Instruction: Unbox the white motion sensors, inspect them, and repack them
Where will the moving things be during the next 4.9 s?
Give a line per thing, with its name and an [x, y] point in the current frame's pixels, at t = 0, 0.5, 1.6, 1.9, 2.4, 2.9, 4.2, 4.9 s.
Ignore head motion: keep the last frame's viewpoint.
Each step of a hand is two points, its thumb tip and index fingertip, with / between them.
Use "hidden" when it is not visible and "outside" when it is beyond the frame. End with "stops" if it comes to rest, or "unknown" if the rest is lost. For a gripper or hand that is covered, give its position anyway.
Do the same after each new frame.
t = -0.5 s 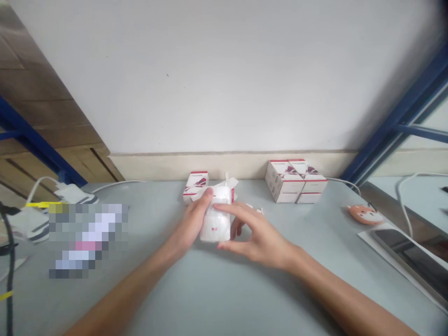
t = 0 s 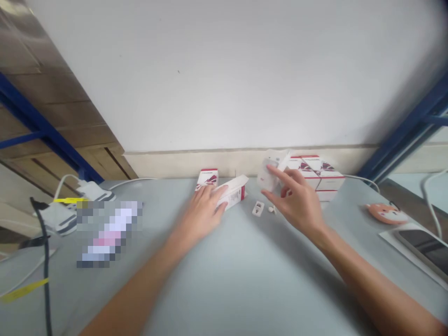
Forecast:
white motion sensor in plastic wrap: [272, 170] [259, 179] [260, 174] [257, 183] [251, 200] [241, 200] hidden [231, 188]
open red and white carton: [232, 193] [237, 206] [238, 201] [240, 205] [250, 211] [242, 203] [242, 198] [230, 194]
small white swivel connector: [272, 210] [272, 210] [272, 210] [272, 210] [272, 208] [272, 206] [251, 194] [243, 187]
left hand: [225, 202]/[228, 186] [230, 200]/[232, 189] [229, 196]/[230, 189] [231, 202]/[233, 191] [247, 219]/[233, 178] [237, 215]/[234, 197] [236, 210]/[238, 202] [229, 203]/[224, 188]
right hand: [265, 190]/[267, 168] [262, 192]/[262, 176] [268, 183]/[276, 161] [267, 183]/[257, 194] [274, 186]/[263, 175] [272, 207]/[266, 205] [264, 198]/[250, 190] [259, 217]/[255, 216]

